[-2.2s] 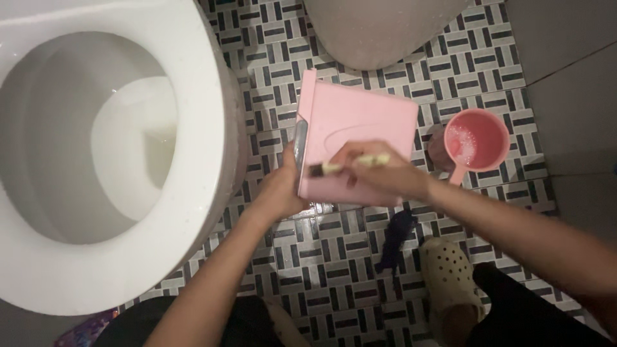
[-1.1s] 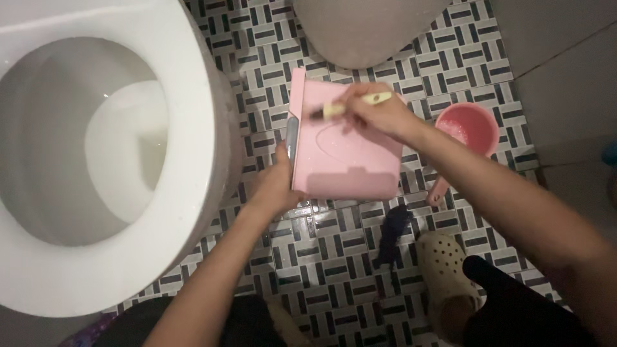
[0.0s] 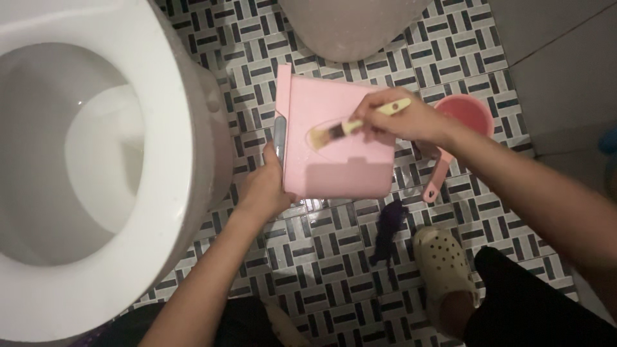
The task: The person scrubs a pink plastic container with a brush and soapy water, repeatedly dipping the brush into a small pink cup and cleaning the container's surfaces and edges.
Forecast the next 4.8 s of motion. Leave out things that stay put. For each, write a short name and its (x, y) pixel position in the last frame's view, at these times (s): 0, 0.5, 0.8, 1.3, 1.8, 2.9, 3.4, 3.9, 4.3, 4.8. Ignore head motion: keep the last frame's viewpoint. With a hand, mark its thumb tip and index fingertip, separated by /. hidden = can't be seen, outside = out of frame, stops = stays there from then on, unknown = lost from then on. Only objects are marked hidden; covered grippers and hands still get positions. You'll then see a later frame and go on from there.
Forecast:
paintbrush with pale yellow handle: (359, 123) (367, 125) (379, 125) (385, 125) (401, 119) (421, 133) (463, 122) (443, 134) (441, 110) (414, 128)
small pink cup with long handle: (462, 124) (462, 124) (462, 124) (462, 124) (462, 124) (462, 124) (462, 124) (453, 123) (432, 129) (432, 129)
left hand: (294, 199)/(264, 140) (293, 200)/(262, 142) (294, 200)/(267, 129) (291, 201)/(284, 131) stops
right hand: (362, 110)/(354, 116) (375, 112)/(366, 116) (384, 113)/(375, 119) (392, 115)/(382, 119) (403, 108)/(396, 114) (428, 123)/(419, 129) (441, 130)/(459, 125) (427, 134)/(424, 136) (441, 112)/(430, 109) (414, 143)/(407, 128)

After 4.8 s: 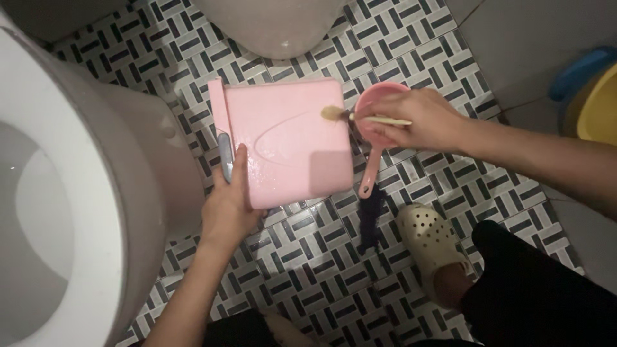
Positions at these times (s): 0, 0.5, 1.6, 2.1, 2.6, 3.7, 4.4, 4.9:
paintbrush with pale yellow handle: (366, 118) (364, 141) (369, 120) (369, 91) (366, 95) (309, 145) (291, 129) (279, 114)
left hand: (263, 214)/(240, 145) (263, 214)/(240, 144) (264, 214)/(241, 143) (262, 215)/(238, 145) (263, 213)/(241, 143) (262, 215)/(242, 147) (265, 213)/(215, 148) (267, 213)/(213, 149)
right hand: (370, 133)/(361, 119) (368, 151)/(355, 150) (374, 127)/(365, 131) (375, 97)/(361, 95) (375, 99)/(355, 100) (304, 154)/(292, 153) (293, 138)/(285, 133) (279, 116)/(267, 115)

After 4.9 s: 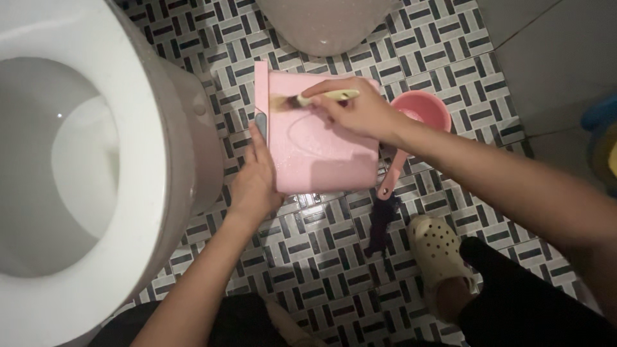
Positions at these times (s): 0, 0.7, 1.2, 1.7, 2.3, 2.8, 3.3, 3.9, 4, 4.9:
paintbrush with pale yellow handle: (314, 99) (296, 100) (283, 105) (271, 111) (282, 89) (316, 83) (315, 100) (308, 146) (321, 153) (349, 129)
right hand: (315, 101)/(303, 100) (295, 99)/(285, 101) (283, 104)/(283, 110) (265, 125)/(261, 113) (281, 106)/(275, 93) (321, 78)/(307, 80) (319, 86)/(307, 101) (307, 138)/(296, 146) (319, 143)/(313, 150) (342, 128)/(339, 133)

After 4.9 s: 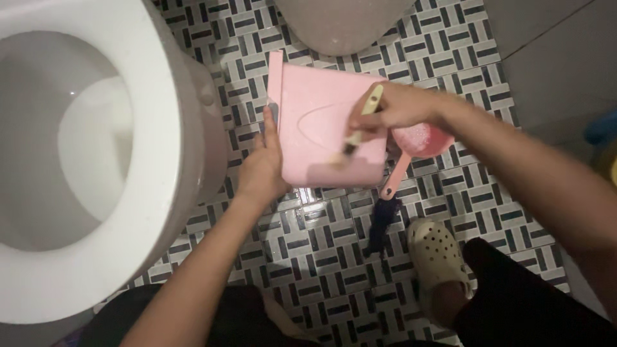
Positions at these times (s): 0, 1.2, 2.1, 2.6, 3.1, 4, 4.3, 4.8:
paintbrush with pale yellow handle: (359, 127) (377, 96) (295, 101) (296, 110) (288, 156) (292, 170) (288, 183) (293, 173)
left hand: (294, 185)/(257, 107) (291, 144)/(266, 118) (262, 144)/(259, 140) (257, 139)/(262, 143) (232, 137)/(266, 129) (233, 135)/(269, 127) (231, 133)/(269, 125) (254, 131)/(267, 131)
right hand: (352, 125)/(348, 130) (374, 92)/(366, 100) (302, 113)/(293, 108) (302, 118)/(292, 116) (292, 160)/(284, 159) (293, 175)/(295, 180) (288, 185)/(291, 187) (290, 174)/(279, 178)

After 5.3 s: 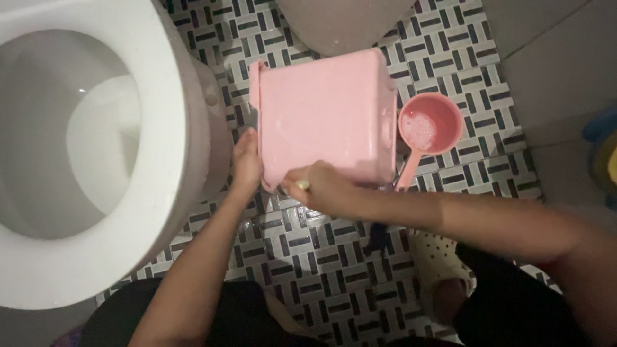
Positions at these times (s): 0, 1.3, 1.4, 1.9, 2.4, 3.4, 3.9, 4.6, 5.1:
pink plastic bin: (324, 120) (313, 127) (311, 124) (320, 108) (330, 117) (341, 126) stops
paintbrush with pale yellow handle: (296, 185) (366, 128) (366, 92) (435, 50) (441, 92) (339, 97) (339, 105) (322, 89) (328, 121)
left hand: (251, 130)/(263, 129) (250, 126)/(247, 134) (244, 131)/(240, 142) (263, 134)/(257, 128) (316, 130)/(267, 116) (311, 147)/(280, 103) (298, 135)/(278, 100) (257, 124)/(280, 100) (253, 124)/(280, 99)
right hand: (283, 185)/(285, 192) (369, 121)/(356, 129) (377, 86)/(362, 93) (435, 46)/(435, 59) (435, 97)/(428, 102) (341, 97)/(331, 101) (341, 97)/(331, 104) (329, 94)/(319, 96) (333, 128)/(325, 132)

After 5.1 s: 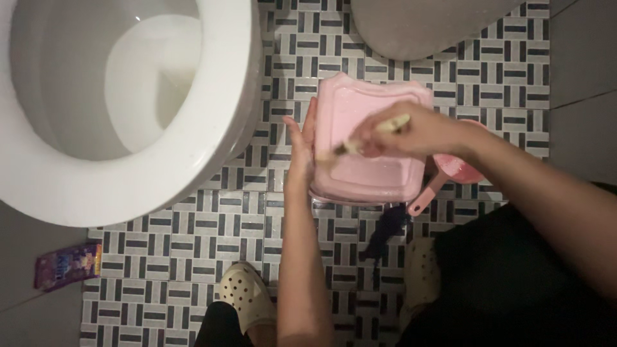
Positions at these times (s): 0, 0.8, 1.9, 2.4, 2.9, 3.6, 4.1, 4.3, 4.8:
paintbrush with pale yellow handle: (362, 140) (378, 141) (395, 108) (417, 111) (448, 106) (453, 97) (464, 112) (457, 130) (441, 134)
left hand: (282, 118)/(315, 98) (297, 109)/(312, 94) (345, 120)/(317, 92) (341, 115)/(317, 89) (339, 114)/(316, 87) stops
right hand: (365, 148)/(355, 149) (380, 152)/(365, 151) (392, 111)/(379, 110) (417, 110)/(410, 106) (442, 110)/(432, 114) (455, 110)/(447, 99) (464, 110)/(451, 112) (459, 136)/(452, 132) (441, 136)/(425, 140)

